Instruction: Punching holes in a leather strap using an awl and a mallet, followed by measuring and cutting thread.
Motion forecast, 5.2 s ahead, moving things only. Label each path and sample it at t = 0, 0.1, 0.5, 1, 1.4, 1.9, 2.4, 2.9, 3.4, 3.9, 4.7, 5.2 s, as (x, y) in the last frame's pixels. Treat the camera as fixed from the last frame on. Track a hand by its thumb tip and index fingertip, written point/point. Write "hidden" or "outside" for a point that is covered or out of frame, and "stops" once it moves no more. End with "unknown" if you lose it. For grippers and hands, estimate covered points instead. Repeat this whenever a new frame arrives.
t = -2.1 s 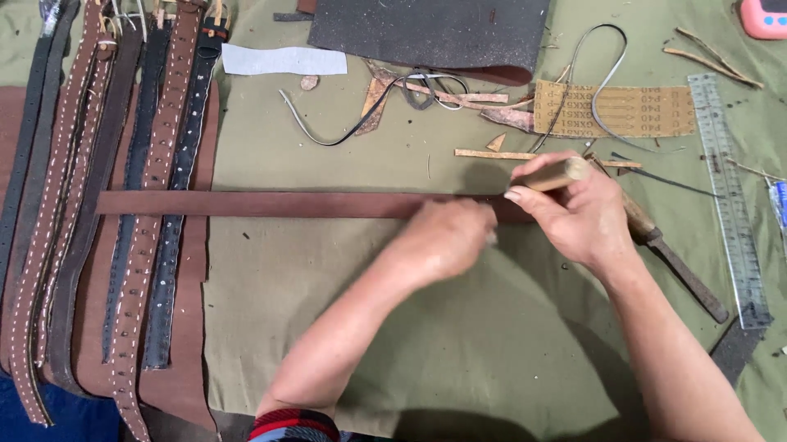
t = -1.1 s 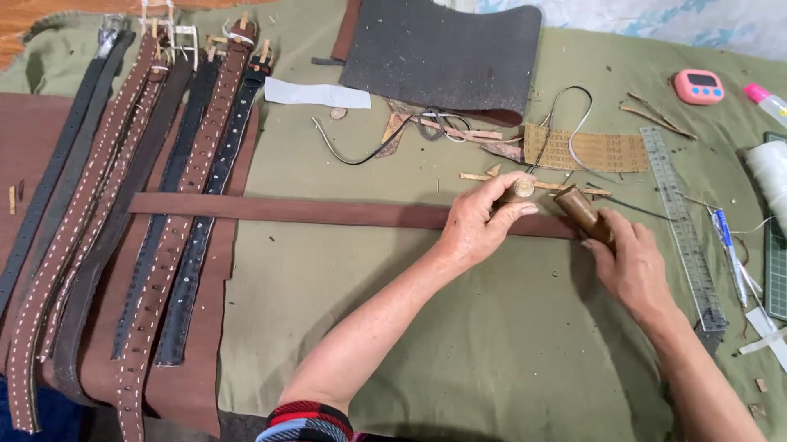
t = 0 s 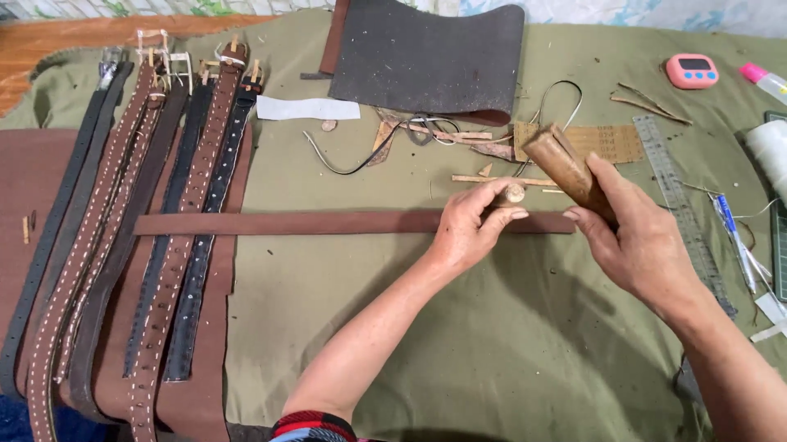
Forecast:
awl with light wooden handle: (508, 196) (507, 195) (498, 191) (511, 194) (525, 191) (538, 186) (541, 191) (539, 188) (543, 181) (535, 189) stops
chisel with thick dark wooden handle (mallet): (611, 221) (616, 230) (644, 244) stops
left hand: (520, 209)/(517, 186) (519, 208)/(518, 186) (511, 203)/(509, 181) (477, 219)/(476, 212) (497, 275)/(491, 243) (500, 280)/(495, 240) (497, 277)/(495, 240) (481, 281)/(494, 239) stops
right hand: (576, 216)/(593, 162) (584, 224)/(598, 180) (526, 230)/(541, 194) (490, 204)/(497, 196) (500, 195)/(504, 190) (521, 187)/(527, 177) (532, 205)/(538, 191) (526, 189)/(529, 185) (544, 182)/(551, 173) (531, 185)/(539, 182) stops

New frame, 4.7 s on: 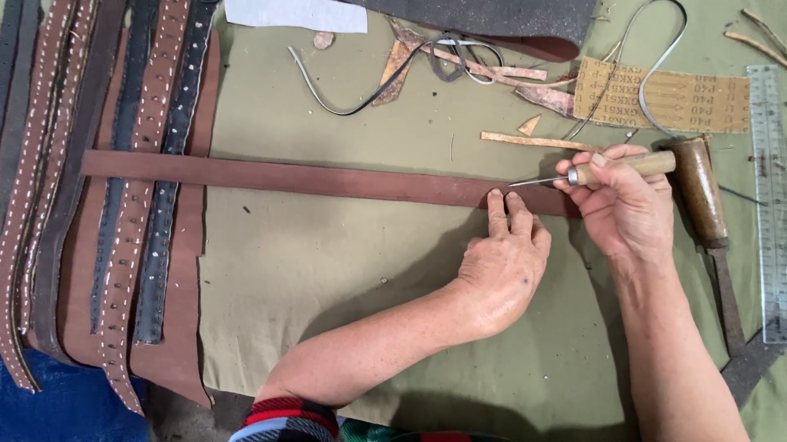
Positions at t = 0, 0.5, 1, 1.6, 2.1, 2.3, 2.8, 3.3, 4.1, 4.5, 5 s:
awl with light wooden handle: (595, 172) (596, 175) (579, 178) (553, 174) (562, 183) (562, 184) (559, 188) (541, 183) (545, 176) (565, 173) (601, 172)
chisel with thick dark wooden handle (mallet): (716, 247) (716, 247) (716, 247) (716, 247) (722, 242) (734, 245) (673, 238) (660, 236) (718, 238) stops
left hand: (495, 278)/(527, 222) (496, 277)/(527, 224) (514, 236)/(509, 220) (576, 197)/(582, 157) (576, 201)/(577, 174) (576, 203)/(578, 176) (571, 205)/(553, 194) (548, 200)/(534, 194) (564, 201)/(564, 164) (497, 229)/(488, 228) (514, 264)/(502, 219)
right hand: (589, 168)/(603, 165) (586, 167)/(603, 164) (537, 188)/(550, 176) (553, 192)/(567, 172) (699, 241)/(726, 227) (705, 245)/(730, 228) (646, 242)/(660, 201) (636, 250)/(655, 181) (527, 197)/(555, 160) (532, 188)/(543, 183) (563, 170)/(562, 175)

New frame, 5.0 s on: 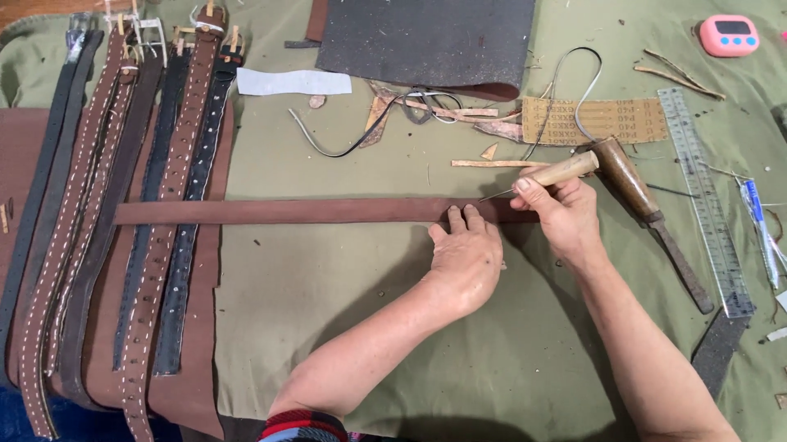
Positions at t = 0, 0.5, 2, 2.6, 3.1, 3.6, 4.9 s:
left hand: (494, 266)/(479, 228) (499, 276)/(481, 235) (500, 277)/(482, 234) (503, 277)/(483, 235) (506, 270)/(483, 229) (472, 274)/(482, 227) (471, 277)/(481, 231)
right hand: (518, 179)/(518, 183) (522, 192)/(533, 177) (535, 196)/(550, 179) (530, 193)/(552, 175) (563, 173)/(575, 166) (549, 179)/(558, 175) (544, 180)/(554, 176)

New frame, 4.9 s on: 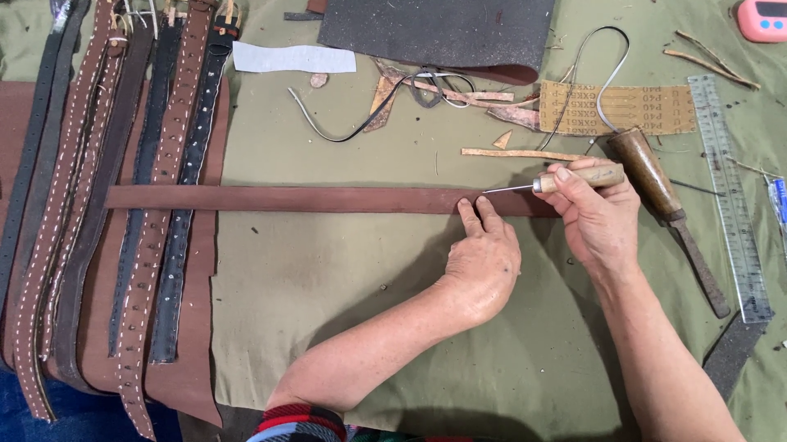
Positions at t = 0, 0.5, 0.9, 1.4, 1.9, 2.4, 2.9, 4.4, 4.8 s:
awl with light wooden handle: (558, 182) (552, 184) (530, 167) (511, 171) (514, 158) (509, 177) (517, 175) (527, 178) (540, 184)
chisel with thick dark wooden handle (mallet): (676, 221) (676, 221) (676, 221) (676, 221) (684, 216) (598, 217) (621, 200) (691, 234) (691, 234)
left hand: (476, 271)/(489, 223) (509, 273)/(489, 228) (495, 183)/(489, 145) (533, 186)/(531, 152) (525, 181)/(522, 154) (529, 187)/(493, 191) (523, 188)/(524, 163) (489, 205)/(489, 185) (497, 255)/(481, 204)
right hand: (561, 172)/(572, 169) (531, 187)/(556, 169) (501, 183)/(516, 159) (536, 193)/(554, 161) (654, 213)/(681, 180) (587, 210)/(581, 161) (597, 203)/(606, 134) (513, 181)/(525, 172) (522, 186)/(535, 173)

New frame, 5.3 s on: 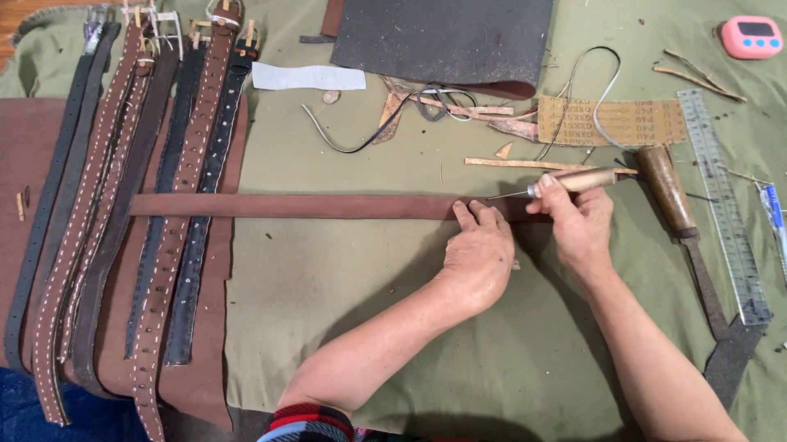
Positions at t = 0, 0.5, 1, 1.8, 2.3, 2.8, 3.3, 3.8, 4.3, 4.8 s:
awl with light wooden handle: (557, 185) (559, 188) (558, 191) (559, 192) (557, 195) (608, 174) (565, 187) (558, 188) (553, 191) (551, 191)
left hand: (514, 268)/(490, 214) (513, 266)/(491, 216) (513, 266)/(493, 215) (512, 266)/(493, 217) (513, 267)/(492, 217) (512, 260)/(493, 209) (509, 264)/(488, 220) (490, 269)/(491, 224) stops
right hand: (542, 174)/(538, 183) (538, 190)/(542, 173) (526, 193)/(543, 176) (537, 198)/(554, 177) (546, 187)/(557, 180) (597, 174)/(614, 162) (567, 176)/(573, 174) (556, 178)/(561, 177) (548, 182)/(553, 181) (546, 183)/(552, 181)

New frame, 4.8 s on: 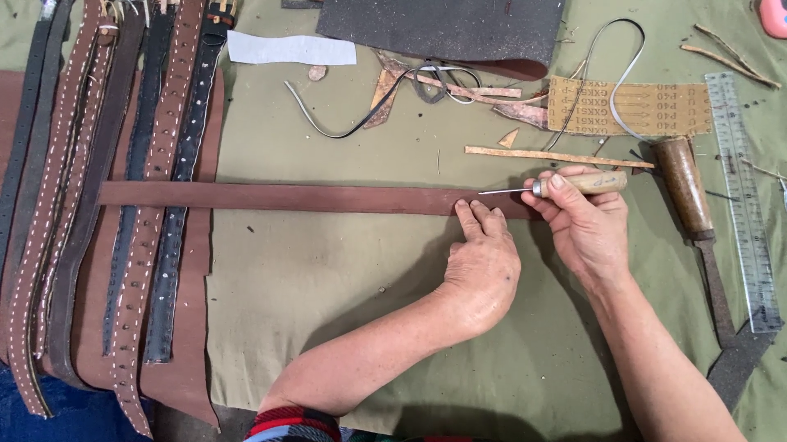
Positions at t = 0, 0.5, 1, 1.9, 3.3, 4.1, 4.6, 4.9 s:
awl with light wooden handle: (557, 187) (556, 186) (555, 185) (517, 175) (501, 187) (514, 184) (507, 166) (525, 183)
chisel with thick dark wooden handle (mallet): (705, 241) (705, 241) (705, 241) (705, 241) (606, 262) (607, 250) (701, 253) (729, 272)
left hand: (485, 269)/(492, 220) (487, 269)/(492, 220) (487, 268)/(493, 219) (530, 207)/(525, 137) (521, 189)/(501, 196) (525, 196)/(525, 162) (517, 187)/(511, 153) (531, 199)/(527, 163)
right hand: (551, 177)/(559, 175) (550, 178)/(558, 175) (546, 179)/(556, 174) (497, 187)/(503, 178) (586, 232)/(582, 184) (619, 219)/(614, 163) (674, 236)/(703, 207) (535, 206)/(581, 146)

